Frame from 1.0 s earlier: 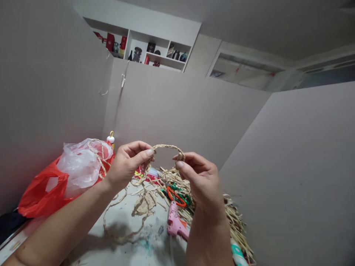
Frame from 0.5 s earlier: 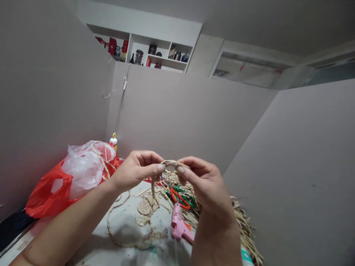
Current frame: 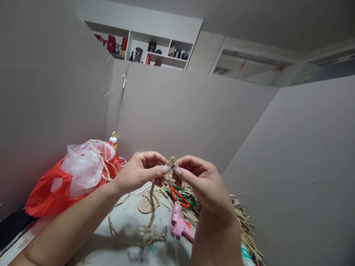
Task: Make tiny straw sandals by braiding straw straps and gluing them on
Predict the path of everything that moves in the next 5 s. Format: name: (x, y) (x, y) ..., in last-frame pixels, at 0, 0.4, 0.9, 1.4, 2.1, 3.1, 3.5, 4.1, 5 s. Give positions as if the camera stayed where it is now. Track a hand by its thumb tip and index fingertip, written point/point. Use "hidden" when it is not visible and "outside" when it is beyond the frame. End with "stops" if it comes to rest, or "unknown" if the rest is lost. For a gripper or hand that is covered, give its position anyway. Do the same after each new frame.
long braided straw rope: (152, 211) (140, 209) (140, 204) (140, 211) (141, 213) (141, 220) (121, 242) outside outside
left hand: (172, 169)/(170, 168) (166, 161)/(162, 167) (165, 161)/(165, 163) (168, 164)/(169, 165) (167, 163)/(166, 165) (167, 165)/(167, 168) (153, 177)/(154, 180) (142, 212)/(146, 219) (145, 223)/(147, 228)
right hand: (174, 168)/(175, 170) (176, 168)/(172, 165) (177, 162)/(177, 156) (171, 165)/(173, 163) (171, 168)/(174, 169) (179, 171)/(176, 162) (159, 181)/(152, 183) (146, 219)/(144, 225) (140, 228)/(140, 237)

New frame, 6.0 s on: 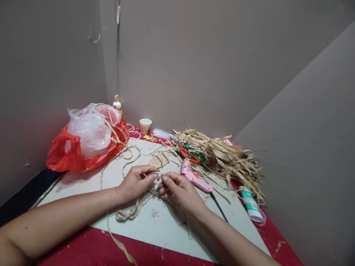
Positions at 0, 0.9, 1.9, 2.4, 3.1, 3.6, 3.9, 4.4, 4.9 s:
long braided straw rope: (135, 210) (136, 214) (140, 214) (141, 216) (143, 216) (141, 216) (138, 216) (136, 219) (137, 216)
left hand: (157, 176)/(160, 176) (162, 177)/(161, 178) (166, 182)/(163, 183) (169, 188)/(163, 187) (165, 197)/(162, 197) (165, 190)/(166, 190) (171, 194)/(171, 189) (168, 198)/(166, 203) (169, 194)/(167, 195)
right hand: (160, 176)/(160, 186) (161, 178)/(164, 181) (159, 185)/(169, 193) (168, 192)/(174, 198) (181, 203)/(184, 204) (188, 203)/(192, 204) (179, 202)/(192, 209) (187, 211)/(193, 217) (173, 195)/(174, 199)

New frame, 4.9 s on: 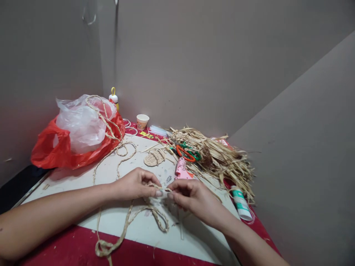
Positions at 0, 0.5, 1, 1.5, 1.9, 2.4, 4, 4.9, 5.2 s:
long braided straw rope: (128, 216) (122, 201) (121, 197) (115, 186) (118, 169) (180, 167) (146, 170) (143, 165) (142, 165)
tiny woven straw sandal: (154, 158) (154, 158) (160, 161) (161, 134) (178, 115) (282, 108) (155, 154) stops
left hand: (163, 194)/(161, 195) (147, 156)/(145, 156) (138, 151)/(138, 147) (131, 134)/(131, 131) (128, 123)/(130, 117) (222, 132)/(217, 94) (164, 83)/(172, 75) (168, 93)/(176, 88) (170, 95)/(176, 92)
right hand: (166, 195)/(168, 199) (168, 155)/(168, 157) (164, 151)/(166, 153) (164, 116)/(165, 121) (212, 80)/(199, 84) unknown

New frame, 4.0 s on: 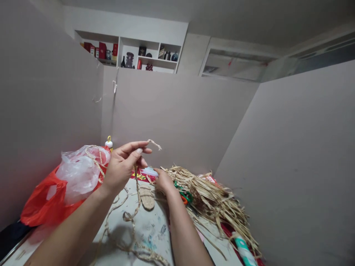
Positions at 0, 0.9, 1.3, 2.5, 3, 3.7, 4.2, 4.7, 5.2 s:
long braided straw rope: (132, 216) (131, 212) (131, 212) (128, 242) stops
short braided straw strand: hidden hidden (169, 181) (159, 170) (162, 166) (161, 158) (160, 149) stops
left hand: (143, 150)/(148, 144) (147, 153)/(152, 149) (149, 154)/(153, 151) (154, 168)/(155, 169) (158, 171)/(158, 171) (164, 171)/(163, 172) (161, 167)/(161, 167) (166, 172)/(166, 175) (165, 175)/(166, 171)
right hand: (151, 177)/(152, 173) (175, 164)/(176, 161) (171, 178)/(172, 174) (162, 177)/(167, 179) (167, 166)/(172, 169) (171, 153)/(166, 156) (166, 164)/(162, 168) (169, 160)/(169, 166) (168, 157)/(172, 167)

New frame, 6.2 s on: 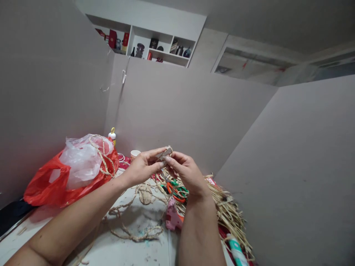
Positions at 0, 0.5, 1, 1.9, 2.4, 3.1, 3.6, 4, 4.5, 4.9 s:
long braided straw rope: (125, 230) (125, 230) (125, 230) (125, 230) (125, 230) (125, 230) (125, 230) (125, 230) (124, 221) (137, 211)
short braided straw strand: (165, 152) (166, 153) (165, 153) (169, 154) (165, 150) (174, 152) (173, 159) (190, 160) (176, 171) (166, 179)
left hand: (167, 165)/(173, 148) (166, 164)/(172, 149) (166, 168)/(174, 152) (166, 158)/(164, 155) (162, 155)/(154, 154) (168, 160)/(167, 157) (166, 160)/(168, 160) (145, 185)/(148, 182) (153, 179)/(149, 179) (155, 155)/(151, 158)
right hand: (165, 157)/(166, 164) (163, 160)/(161, 162) (169, 155)/(167, 151) (179, 148)/(180, 152) (170, 152)/(169, 147) (177, 149)/(177, 152) (176, 149)/(177, 152) (193, 150)/(197, 155) unknown

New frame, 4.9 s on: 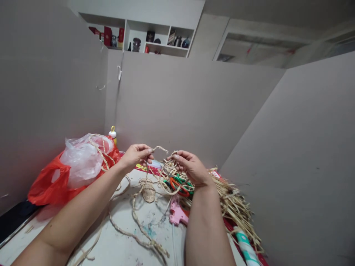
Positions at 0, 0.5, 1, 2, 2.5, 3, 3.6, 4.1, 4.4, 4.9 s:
long braided straw rope: (135, 207) (127, 207) (124, 208) (134, 205) (136, 207) (135, 203) (135, 197) (145, 196) (150, 198) (141, 201)
short braided straw strand: (165, 174) (163, 185) (163, 190) stops
left hand: (154, 151)/(151, 153) (157, 152)/(155, 155) (159, 158)/(156, 160) (158, 150)/(156, 153) (160, 151)/(160, 149) (162, 154)/(164, 147) (162, 157)/(158, 156) (165, 159)/(162, 156) (166, 159)/(169, 158) (171, 162)/(174, 161)
right hand: (173, 156)/(173, 159) (163, 158)/(164, 163) (170, 151)/(168, 149) (154, 160)/(155, 162) (153, 156)/(155, 165) (161, 150)/(162, 160) (163, 145)/(161, 148) (173, 141)/(169, 146) (176, 140)/(173, 143) (170, 144)/(169, 149)

